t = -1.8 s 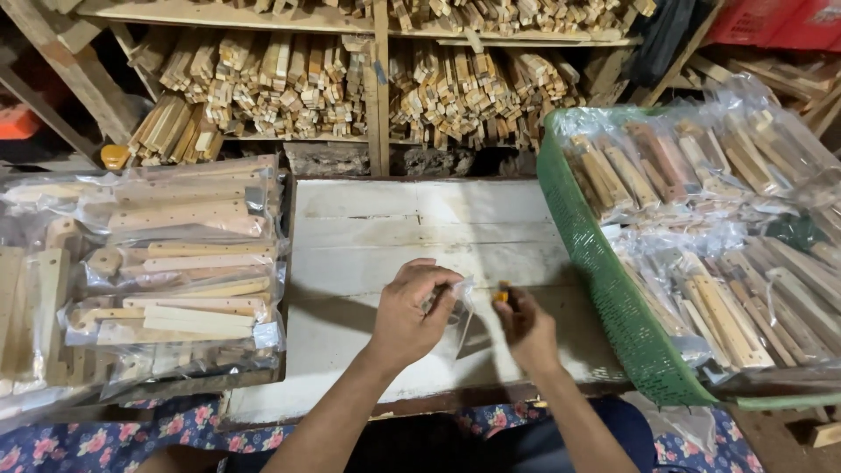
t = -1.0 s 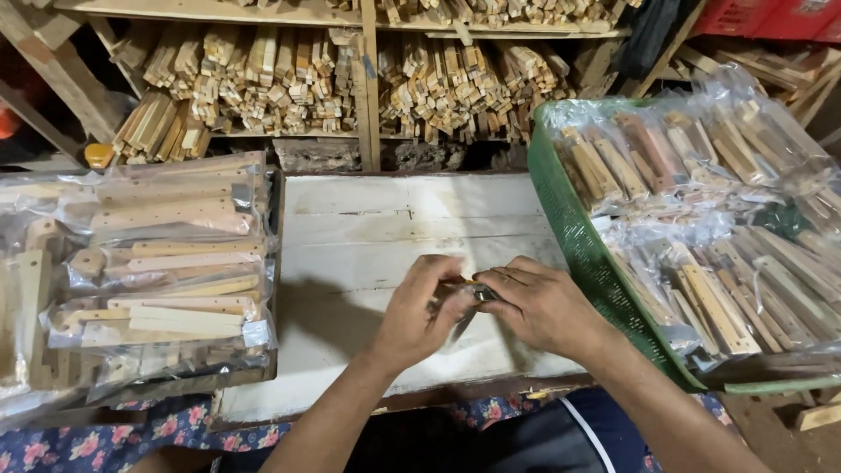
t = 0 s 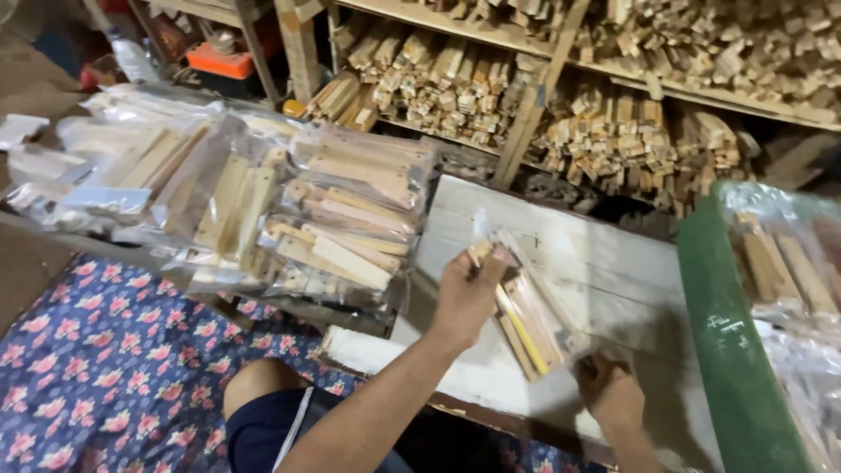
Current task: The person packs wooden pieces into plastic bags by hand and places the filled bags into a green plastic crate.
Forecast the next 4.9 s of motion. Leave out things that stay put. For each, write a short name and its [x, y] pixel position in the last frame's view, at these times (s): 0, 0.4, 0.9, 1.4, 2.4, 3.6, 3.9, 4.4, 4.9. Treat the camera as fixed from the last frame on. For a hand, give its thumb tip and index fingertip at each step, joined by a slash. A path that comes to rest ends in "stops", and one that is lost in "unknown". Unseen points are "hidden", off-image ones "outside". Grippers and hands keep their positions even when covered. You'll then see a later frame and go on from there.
black and yellow stapler: [587, 365] [595, 374] [609, 388] stops
bag of wooden pieces with a yellow slat: [528, 313] [368, 213] [394, 211] stops
clear bag of wooden pieces: hidden hidden hidden outside outside [549, 375] [553, 375] [564, 383] [566, 380]
left hand: [504, 251]/[509, 259] [347, 173]/[348, 190] [364, 186]/[316, 158] [790, 444]/[795, 405] outside [566, 348]/[557, 339] [547, 308]/[554, 317] [575, 374]/[564, 328] [574, 341]/[572, 340]
right hand: [576, 367]/[589, 370] [447, 229]/[449, 233] [468, 228]/[469, 217] outside outside [588, 393]/[599, 362] [616, 381]/[622, 383] [635, 385]/[638, 399] [636, 383]/[648, 391]

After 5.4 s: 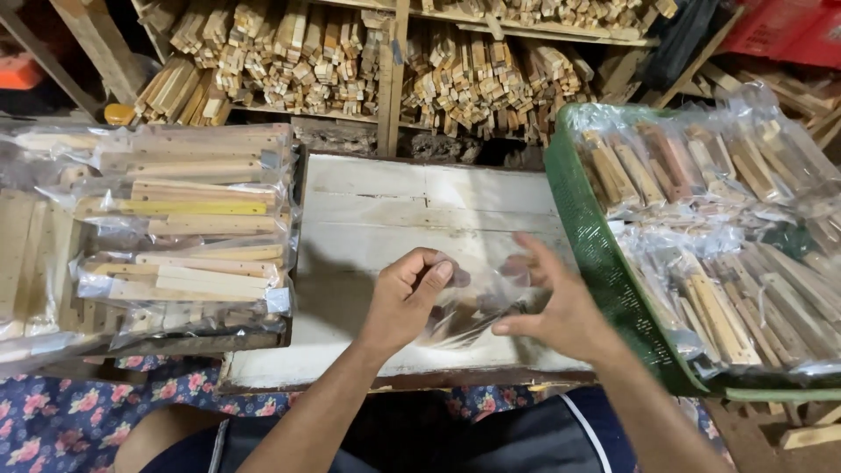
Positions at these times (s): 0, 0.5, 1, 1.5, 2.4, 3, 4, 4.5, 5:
black and yellow stapler: [510, 314] [510, 314] [510, 314] [510, 314] [510, 314] [510, 314] [510, 314] [510, 314] [504, 289]
clear bag of wooden pieces: [467, 311] [463, 314] [460, 311] [460, 313] [451, 313] [460, 314] [449, 330] [467, 312] [465, 310]
left hand: [452, 263]/[463, 272] [461, 277]/[461, 272] [441, 264]/[456, 262] [453, 271]/[452, 264] [464, 287]/[475, 292] [457, 282]/[467, 280] [470, 299]/[450, 278] [472, 268]/[474, 266] [466, 268]/[470, 265]
right hand: [486, 339]/[515, 233] [516, 278]/[514, 279] [505, 281]/[504, 275] [515, 290]/[510, 267] [475, 277]/[490, 281] [499, 288]/[490, 287] [470, 299]/[472, 289] [500, 260]/[496, 257] [501, 288]/[502, 275]

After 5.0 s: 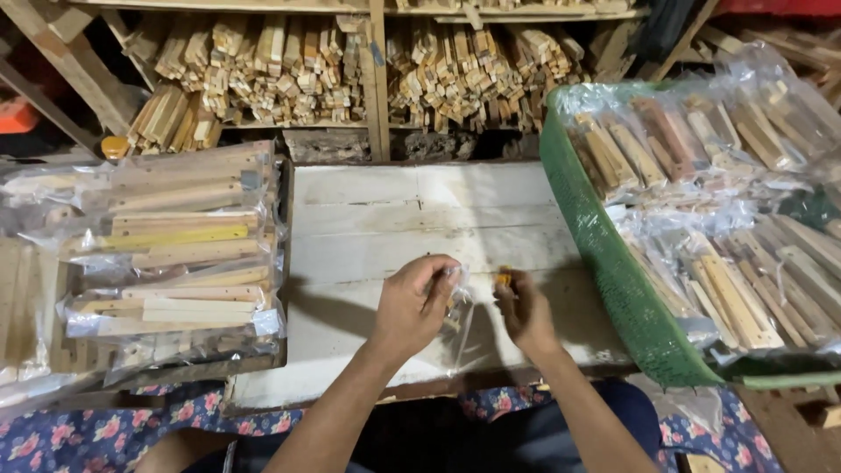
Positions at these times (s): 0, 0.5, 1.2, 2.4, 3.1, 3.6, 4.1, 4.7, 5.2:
black and yellow stapler: [505, 286] [506, 305] [487, 305] [506, 305] hidden hidden hidden [476, 319] [476, 319]
clear bag of wooden pieces: [457, 315] [461, 325] [464, 332] [428, 312] [71, 217] outside outside hidden hidden
clear bag of wooden pieces: [729, 294] [729, 294] [729, 294] [729, 294] [729, 294] [729, 294] [729, 294] [729, 294] [698, 307]
left hand: [455, 272]/[460, 268] [460, 282]/[465, 277] [452, 289]/[482, 286] [426, 282]/[408, 293] [59, 258]/[33, 220] outside outside [505, 249]/[505, 226] [657, 317]/[654, 291]
right hand: [501, 285]/[502, 272] [472, 283]/[480, 289] [476, 316]/[482, 277] [528, 310]/[525, 313] [130, 270]/[146, 270] outside outside [551, 254]/[556, 235] [687, 267]/[689, 259]

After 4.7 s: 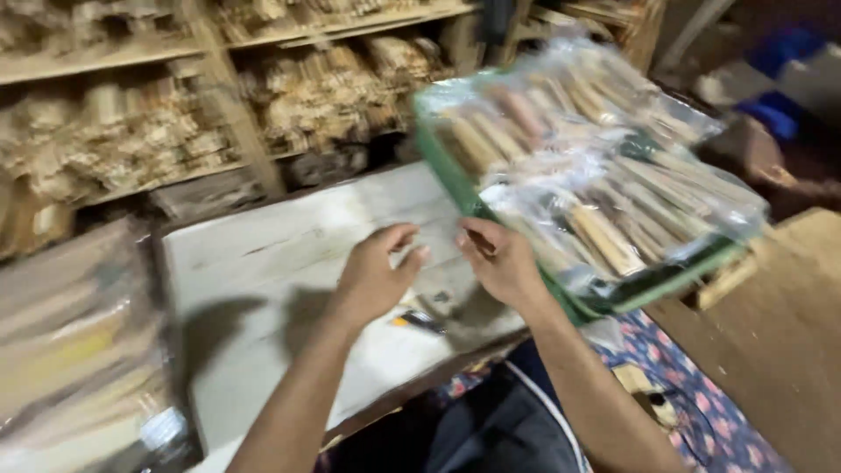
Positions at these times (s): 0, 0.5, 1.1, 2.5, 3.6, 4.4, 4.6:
clear bag of wooden pieces: [598, 236] [598, 245] [626, 220] [289, 356] [332, 328] [326, 336] [322, 337]
left hand: [422, 251]/[417, 228] [565, 266]/[557, 245] [591, 224]/[541, 188] [322, 295]/[313, 273] [345, 293]/[342, 282] [361, 300]/[368, 307] [358, 295]/[368, 299]
right hand: [464, 241]/[464, 222] [578, 215]/[578, 207] [611, 185]/[623, 186] [378, 270]/[374, 272] [411, 272]/[396, 268] [383, 282]/[377, 271] [377, 276]/[389, 271]

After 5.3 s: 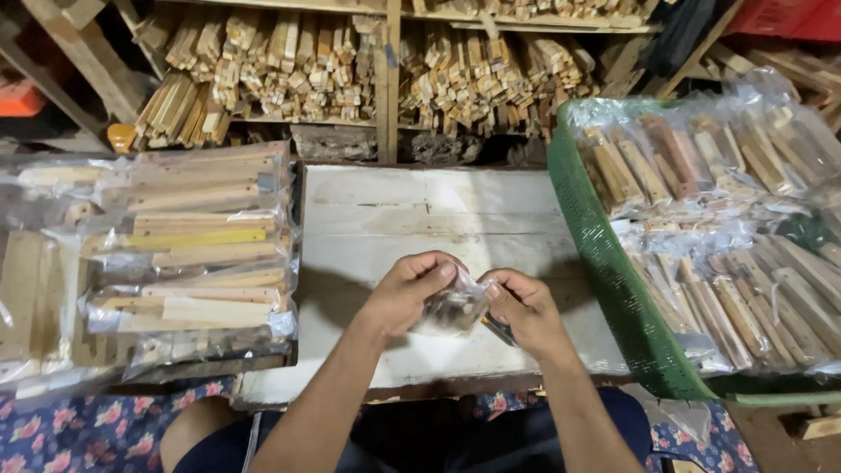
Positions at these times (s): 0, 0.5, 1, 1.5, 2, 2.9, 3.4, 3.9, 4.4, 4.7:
black and yellow stapler: [499, 328] [499, 328] [499, 328] [499, 328] [528, 291] [495, 286] [508, 304] [504, 311] [501, 319] [501, 319]
clear bag of wooden pieces: [453, 302] [445, 315] [458, 308] [470, 297] [477, 304] [482, 298] [440, 286] [312, 313] outside outside
left hand: [454, 270]/[465, 274] [470, 303]/[477, 260] [475, 292]/[449, 263] [468, 266]/[470, 266] [469, 271]/[474, 268] [506, 307]/[496, 268] [459, 273]/[433, 281] [335, 242]/[326, 235] [72, 232]/[62, 210] [82, 225]/[48, 195]
right hand: [487, 284]/[476, 288] [461, 300]/[461, 262] [468, 288]/[469, 285] [498, 278]/[504, 261] [512, 301]/[525, 287] [498, 293]/[495, 274] [503, 307]/[510, 288] [390, 303]/[381, 271] [103, 277]/[114, 256] [166, 287]/[157, 264]

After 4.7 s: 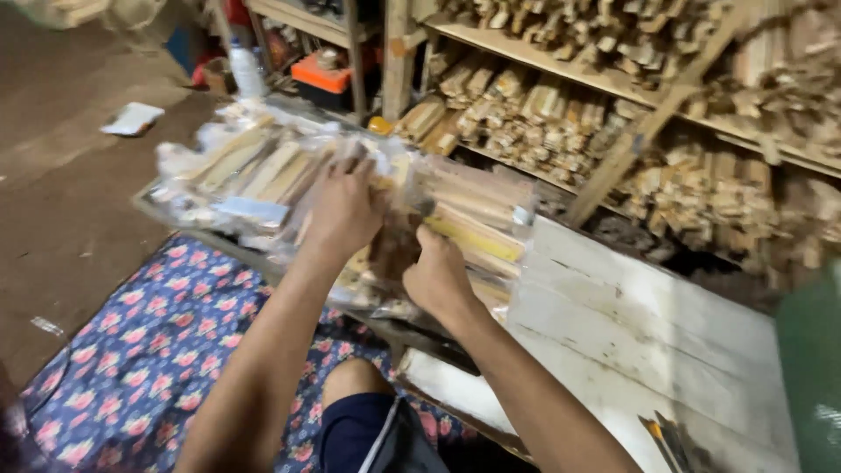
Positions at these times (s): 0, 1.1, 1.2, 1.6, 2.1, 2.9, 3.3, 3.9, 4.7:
clear bag of wooden pieces: [388, 223] hidden hidden hidden hidden hidden hidden [410, 240] [410, 240]
left hand: [386, 196]/[378, 166] outside outside outside outside outside [750, 411]/[721, 376] [722, 368]/[709, 383] [695, 392]/[685, 372]
right hand: [421, 268]/[416, 245] outside outside outside outside outside [771, 406]/[760, 377] [760, 448]/[767, 439] [741, 466]/outside

